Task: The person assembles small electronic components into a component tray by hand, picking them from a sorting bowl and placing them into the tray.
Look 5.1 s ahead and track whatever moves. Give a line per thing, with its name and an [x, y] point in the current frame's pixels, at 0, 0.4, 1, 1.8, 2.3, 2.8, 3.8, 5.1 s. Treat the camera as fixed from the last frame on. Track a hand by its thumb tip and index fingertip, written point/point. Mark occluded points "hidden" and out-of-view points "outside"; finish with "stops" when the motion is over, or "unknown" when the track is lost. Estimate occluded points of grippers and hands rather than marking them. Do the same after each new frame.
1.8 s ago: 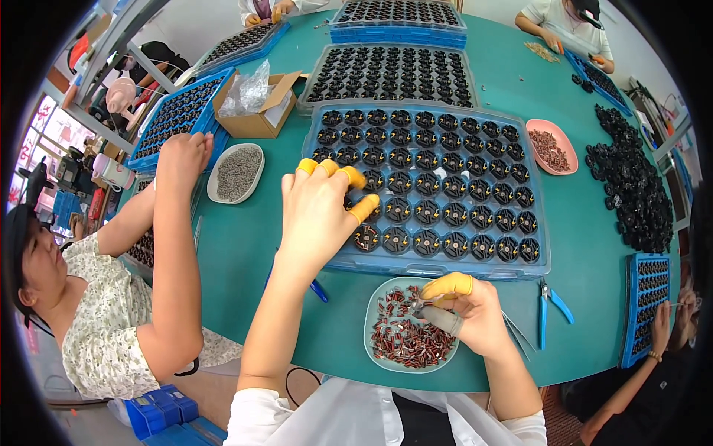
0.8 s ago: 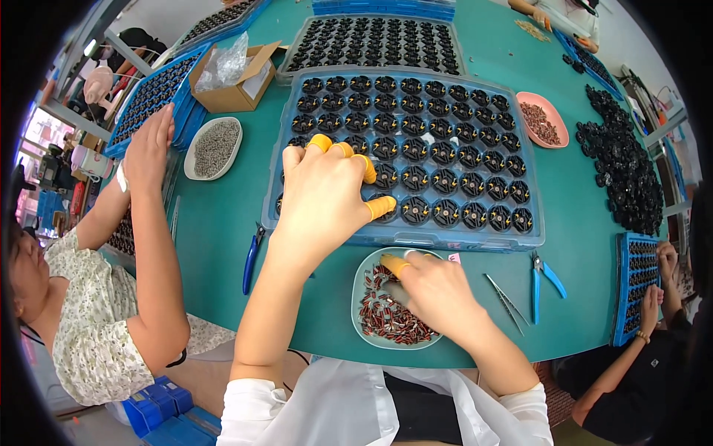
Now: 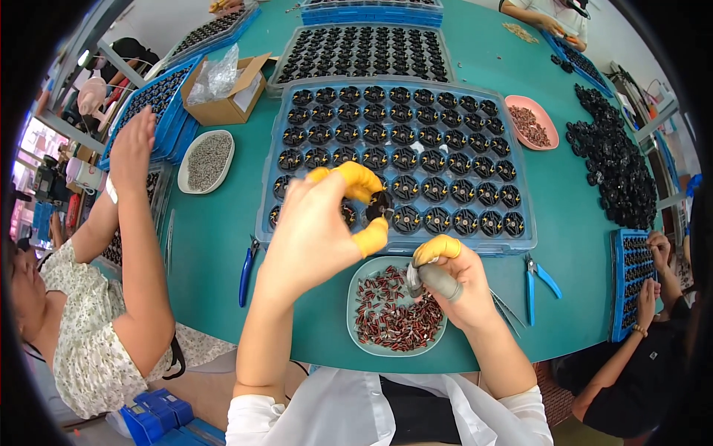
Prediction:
round black plastic brush holder: [380, 207] [389, 255] [422, 268] [414, 262] [415, 266] [416, 269] [418, 262] [407, 251]
left hand: [379, 223]/[371, 195] [387, 276]/[392, 225] [413, 275]/[427, 239] [420, 277]/[426, 232] [418, 283]/[424, 244] [413, 287]/[421, 252] [416, 283]/[413, 243] [407, 264]/[394, 229]
right hand: [421, 273]/[423, 259] [429, 289]/[445, 271] [434, 288]/[440, 269] [431, 288]/[430, 269] [430, 289]/[444, 266] [424, 285]/[437, 268] [428, 286]/[444, 267] [419, 278]/[431, 262]

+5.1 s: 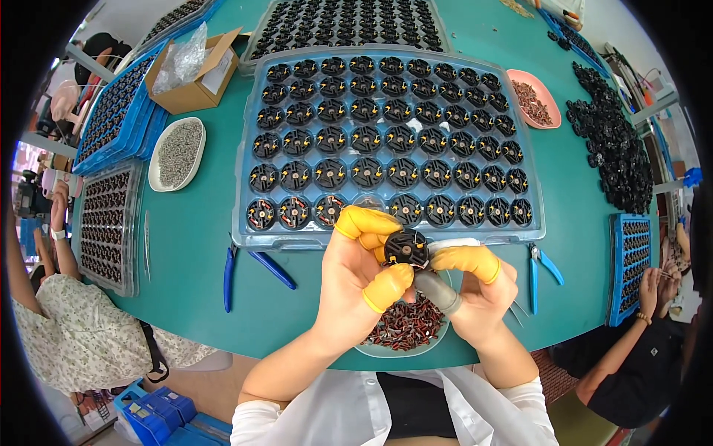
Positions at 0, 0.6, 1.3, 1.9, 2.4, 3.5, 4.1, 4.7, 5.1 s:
round black plastic brush holder: [407, 250] [404, 250] [415, 256] [419, 264] [384, 252] [387, 291] [394, 299] [352, 290] [338, 291]
small copper coil inductor: [411, 264] [413, 264] hidden hidden [386, 268] [377, 301] [380, 300] [338, 290] [324, 292]
left hand: [410, 270]/[392, 226] [410, 271]/[386, 227] [420, 276]/[404, 233] [417, 289]/[409, 241] [382, 275]/[375, 221] [376, 307]/[378, 260] [398, 330]/[405, 274] [352, 317]/[338, 256] [338, 320]/[328, 264]
right hand: [422, 278]/[435, 262] [426, 273]/[438, 253] [431, 279]/[436, 268] [426, 292]/[456, 250] [392, 299]/[391, 288] [437, 301]/[441, 288] [443, 316]/[455, 300] [390, 300]/[387, 285] [373, 297]/[374, 284]

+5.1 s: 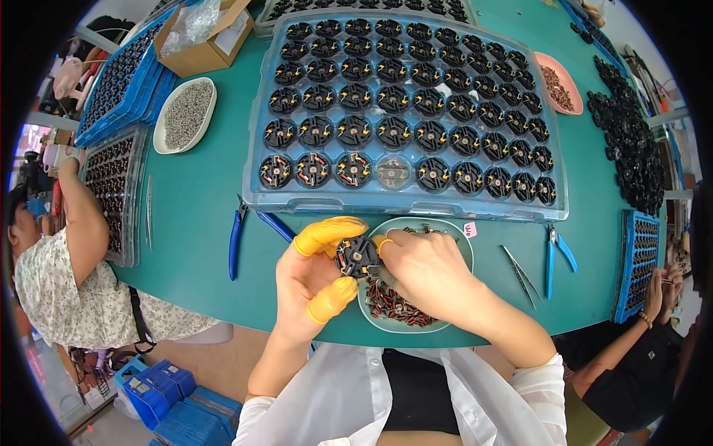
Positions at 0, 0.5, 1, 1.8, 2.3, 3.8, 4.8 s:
round black plastic brush holder: [358, 256] [393, 259] [413, 252] [422, 249] [428, 250] [441, 262] [435, 255]
small copper coil inductor: [342, 256] [379, 256] [399, 246] [409, 241] [415, 243] hidden hidden
left hand: [356, 289]/[347, 226] [386, 290]/[392, 224] [405, 282]/[402, 218] [414, 280]/[417, 214] [420, 279]/[421, 220] [436, 287]/[444, 235] [438, 277]/[446, 235]
right hand: [388, 267]/[390, 253] [450, 257]/[454, 242] [460, 259]/[458, 249] [469, 255]/[471, 232] [470, 251]/[473, 237] [463, 280]/[467, 266] [456, 286]/[460, 268]

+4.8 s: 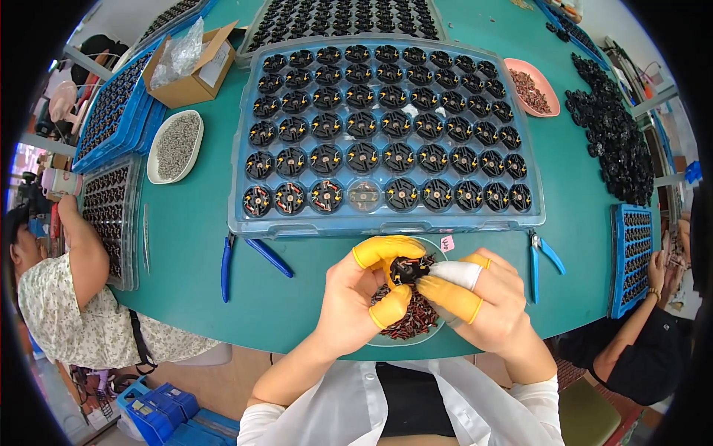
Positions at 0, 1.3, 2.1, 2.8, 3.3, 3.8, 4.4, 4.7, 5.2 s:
left hand: [412, 291]/[416, 250] [423, 299]/[420, 266] [402, 286]/[401, 236] [403, 281]/[397, 236] [412, 289]/[407, 244] [408, 289]/[408, 240] [409, 286]/[408, 244] [409, 291]/[408, 242] [403, 287]/[400, 241]
right hand: [432, 298]/[431, 281] [428, 304]/[452, 275] [420, 302]/[428, 274] [416, 286]/[427, 277] [416, 295]/[434, 275] [421, 290]/[423, 281] [414, 294]/[431, 278] [418, 292]/[422, 277] [419, 293]/[423, 282]

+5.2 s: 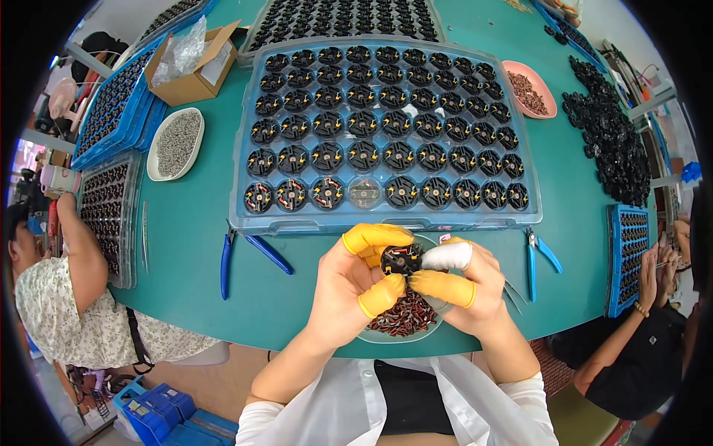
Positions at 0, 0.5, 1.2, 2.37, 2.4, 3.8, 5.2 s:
round black plastic brush holder: [401, 261] [408, 271] [363, 186] hidden hidden [363, 192] [363, 192]
round black plastic brush holder: [401, 193] [401, 193] [401, 193] [401, 193] [401, 193] [410, 270] [411, 262]
left hand: [403, 282]/[400, 237] [410, 291]/[411, 251] [367, 214]/[363, 160] [383, 202]/[365, 175] [380, 203]/[363, 177] [400, 287]/[411, 238] [412, 288]/[424, 236]
right hand: [418, 289]/[422, 277] [415, 294]/[433, 250] [392, 308]/[379, 296] [377, 303]/[368, 297] [375, 303]/[367, 297] [437, 288]/[461, 274] [430, 293]/[435, 282]

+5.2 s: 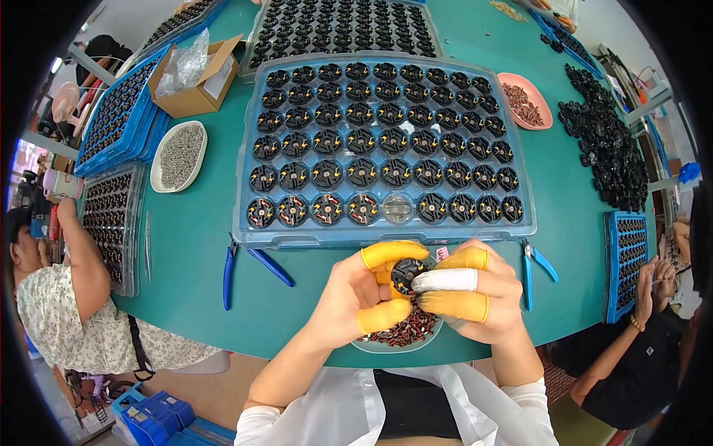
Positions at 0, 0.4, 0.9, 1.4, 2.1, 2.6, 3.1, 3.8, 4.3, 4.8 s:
round black plastic brush holder: [409, 275] [402, 271] [405, 276] [409, 279] [418, 277] [407, 271] [395, 266] [395, 263] [399, 260] [409, 267]
left hand: [409, 301]/[421, 251] [411, 294]/[414, 251] [411, 295]/[398, 248] [415, 295]/[405, 261] [417, 299]/[415, 260] [408, 295]/[406, 247] [406, 283]/[389, 242] [402, 281]/[386, 237] [407, 278]/[389, 234] [415, 288]/[409, 244]
right hand: [427, 305]/[432, 295] [423, 299]/[427, 294] [425, 297]/[438, 264] [426, 297]/[438, 267] [430, 293]/[449, 265] [417, 299]/[433, 279] [414, 288]/[422, 276] [408, 286]/[429, 269] [417, 278]/[427, 265] [422, 290]/[428, 282]

